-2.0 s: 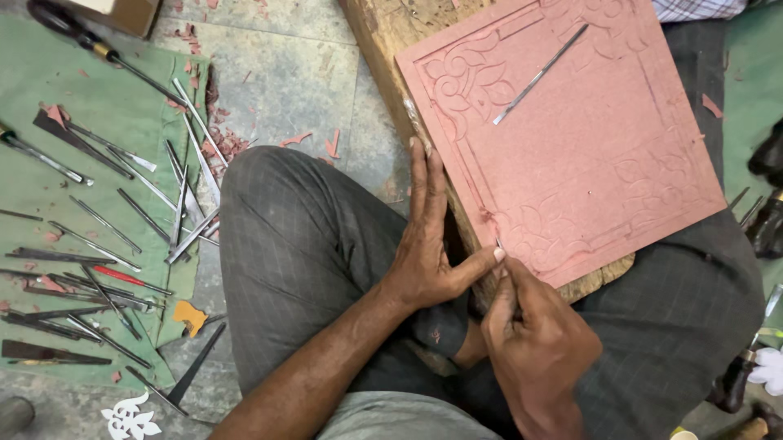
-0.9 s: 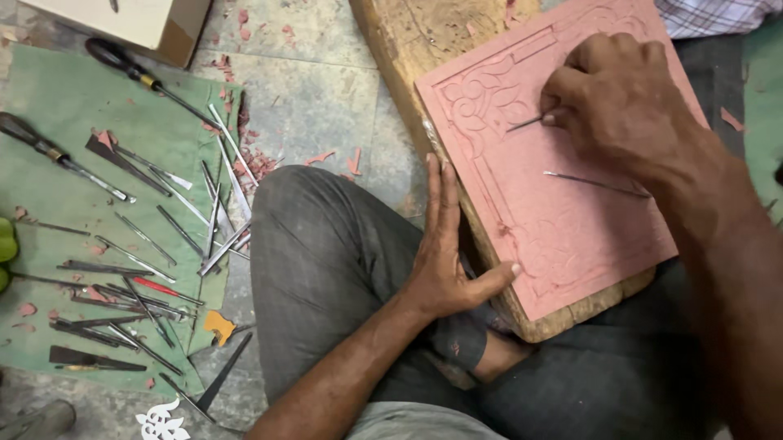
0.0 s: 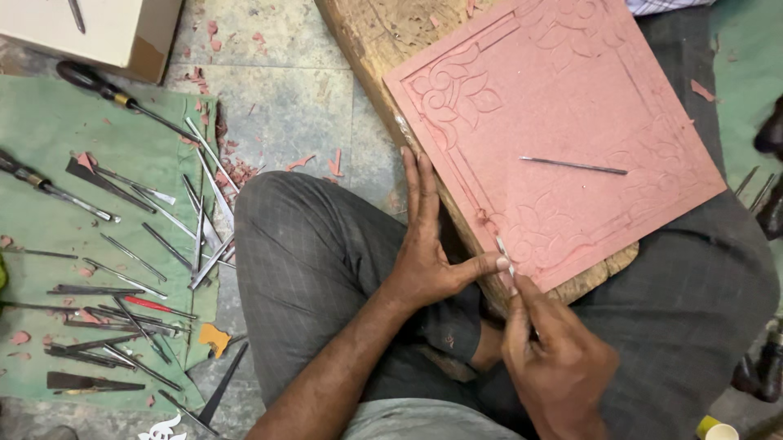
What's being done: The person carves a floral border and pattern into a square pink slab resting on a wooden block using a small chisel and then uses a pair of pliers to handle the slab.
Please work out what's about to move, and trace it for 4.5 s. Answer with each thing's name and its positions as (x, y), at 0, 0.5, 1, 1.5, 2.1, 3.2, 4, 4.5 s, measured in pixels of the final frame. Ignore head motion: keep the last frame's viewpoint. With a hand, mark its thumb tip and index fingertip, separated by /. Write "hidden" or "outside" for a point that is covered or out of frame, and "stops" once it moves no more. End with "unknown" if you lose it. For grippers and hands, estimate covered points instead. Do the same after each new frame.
small silver flat-bladed chisel: (510, 268) (511, 274) (510, 267) (512, 261) (513, 270) (508, 261) (499, 251) (514, 237)
left hand: (505, 271)/(420, 156) (503, 265)/(422, 156) (503, 260)/(421, 156) (502, 253)/(420, 153) (501, 260)/(420, 160) (457, 195)/(406, 139) (500, 255)/(420, 158) (494, 247)/(413, 157)
right hand: (517, 296)/(522, 276) (517, 299)/(520, 279) (514, 291)/(519, 273) (518, 283)/(519, 266) (521, 293)/(523, 274) (519, 288)/(521, 265) (510, 281)/(514, 260) (531, 268)/(533, 246)

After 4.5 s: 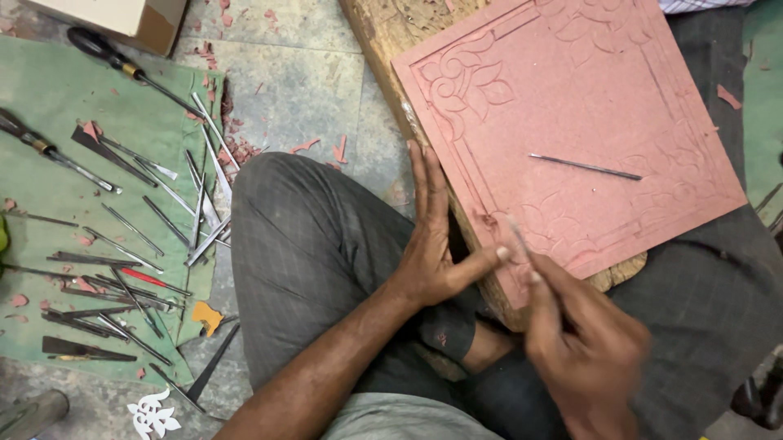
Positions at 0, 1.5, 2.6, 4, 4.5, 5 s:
small silver flat-bladed chisel: (525, 248) (509, 269) (506, 265) (496, 252) (487, 230) (501, 254)
left hand: (502, 253)/(422, 154) (505, 265)/(425, 162) (503, 263)/(419, 159) (494, 253)/(414, 156) (487, 236)/(415, 155) (419, 142)/(337, 98)
right hand: (540, 280)/(545, 258) (521, 296)/(523, 272) (518, 292)/(520, 270) (509, 282)/(511, 259) (498, 261)/(500, 238) (516, 281)/(515, 258)

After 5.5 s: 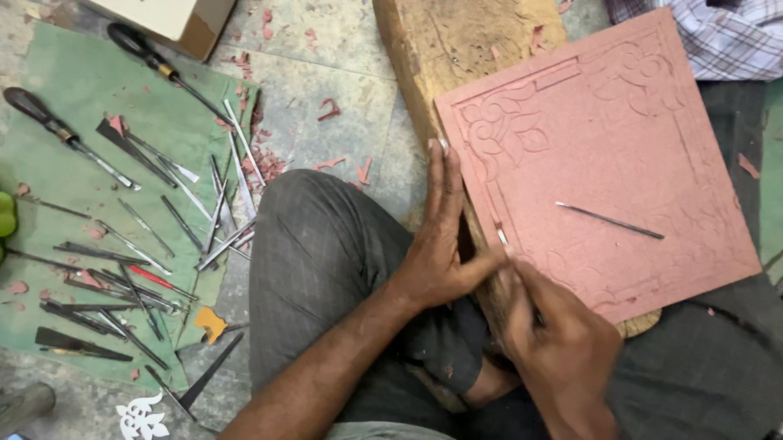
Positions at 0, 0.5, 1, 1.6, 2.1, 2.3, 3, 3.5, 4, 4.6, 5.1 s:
small silver flat-bladed chisel: (507, 248) (516, 278) (538, 241) (546, 193) (497, 209) (530, 214) (495, 214) (490, 204) (506, 229) (479, 187) (476, 181)
left hand: (511, 253)/(448, 155) (444, 171)/(388, 119) (469, 211)/(430, 138) (504, 234)/(423, 135) (434, 167)/(406, 129) (435, 167)/(408, 128) (495, 219)/(424, 138) (469, 197)/(417, 126) (419, 99)/(406, 88) (484, 198)/(415, 78) (478, 190)/(418, 81)
right hand: (515, 278)/(520, 262) (527, 307)/(531, 285) (547, 279)/(552, 249) (558, 239)/(565, 211) (512, 238)/(510, 216) (545, 254)/(551, 228) (509, 249)/(512, 231) (506, 226)/(506, 197) (517, 260)/(520, 235) (497, 221)/(495, 199) (485, 209)/(487, 189)

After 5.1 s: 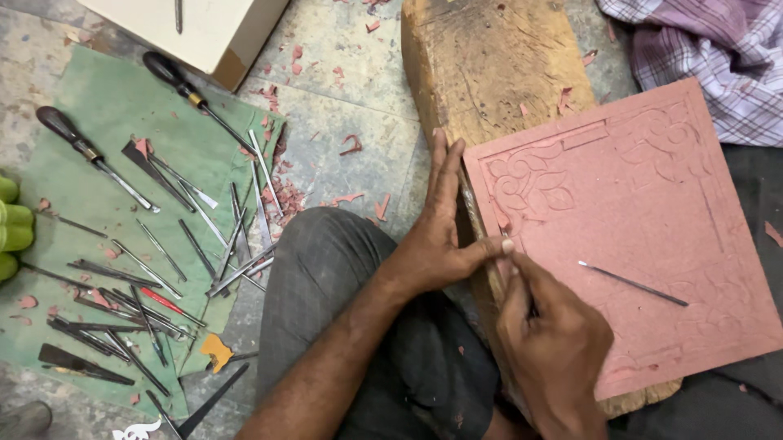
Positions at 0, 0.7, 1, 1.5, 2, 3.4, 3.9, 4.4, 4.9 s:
small silver flat-bladed chisel: (508, 242) (523, 267) (517, 258) (515, 245) (528, 253) (530, 262) (521, 248) (517, 235) (535, 252)
left hand: (507, 248)/(455, 140) (469, 168)/(436, 119) (521, 260)/(451, 133) (514, 240)/(455, 132) (495, 199)/(447, 118) (497, 194)/(492, 191) (523, 255)/(439, 146) (521, 244)/(437, 147) (491, 181)/(432, 140)
right hand: (516, 270)/(519, 251) (535, 298)/(539, 275) (524, 287)/(528, 266) (523, 262)/(522, 242) (544, 290)/(540, 267) (546, 294)/(549, 270) (539, 283)/(540, 257) (542, 274)/(538, 245) (550, 292)/(546, 264)

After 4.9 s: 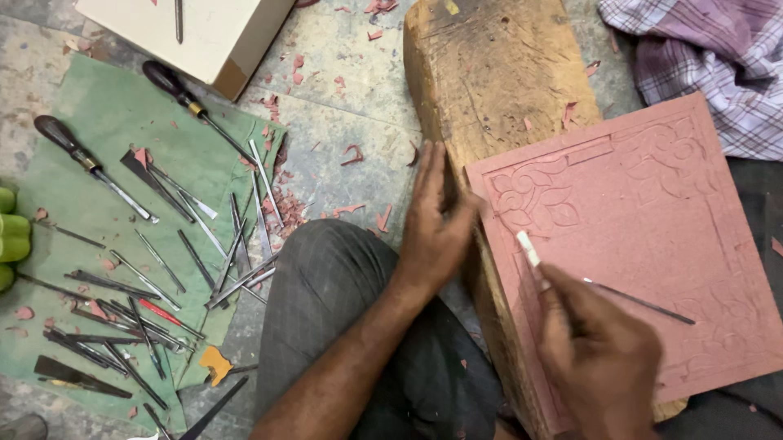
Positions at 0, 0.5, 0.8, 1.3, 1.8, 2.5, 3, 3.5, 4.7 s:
small silver flat-bladed chisel: (533, 258) (512, 251) (504, 230) (513, 255) (509, 251) (513, 257) (549, 244) (523, 295) (511, 273)
left hand: (490, 187)/(431, 145) (510, 252)/(436, 150) (505, 234)/(435, 148) (512, 257)/(434, 150) (508, 255)/(434, 152) (511, 261)/(436, 152) (506, 245)/(438, 148) (507, 266)/(447, 136) (510, 279)/(459, 151)
right hand: (548, 298)/(544, 271) (524, 286)/(526, 264) (518, 262)/(519, 239) (530, 291)/(531, 268) (524, 288)/(523, 264) (533, 292)/(532, 266) (566, 280)/(571, 248) (531, 332)/(539, 304) (499, 314)/(509, 285)

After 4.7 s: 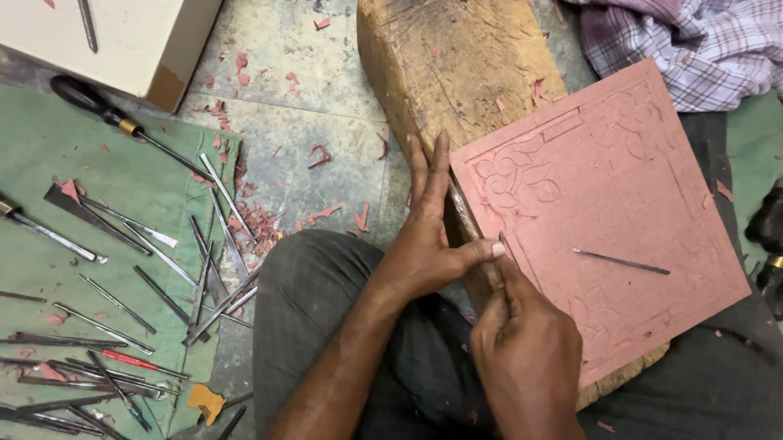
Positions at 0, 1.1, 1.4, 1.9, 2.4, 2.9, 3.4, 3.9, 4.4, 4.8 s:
small silver flat-bladed chisel: (504, 247) (507, 233) (524, 240) (504, 241) (500, 230) (500, 237) (487, 216) (495, 233) (495, 232) (489, 221)
left hand: (503, 253)/(435, 132) (510, 241)/(427, 127) (477, 196)/(419, 130) (511, 252)/(426, 137) (508, 239)/(424, 137) (506, 251)/(423, 136) (495, 227)/(416, 136) (502, 246)/(415, 136) (501, 246)/(418, 137) (495, 234)/(418, 136)
right hand: (499, 289)/(503, 259) (543, 292)/(521, 238) (546, 286)/(539, 255) (524, 282)/(520, 254) (535, 278)/(522, 243) (522, 276)/(518, 251) (522, 252)/(507, 225) (526, 270)/(521, 243) (523, 271)/(519, 246) (516, 260)/(509, 232)

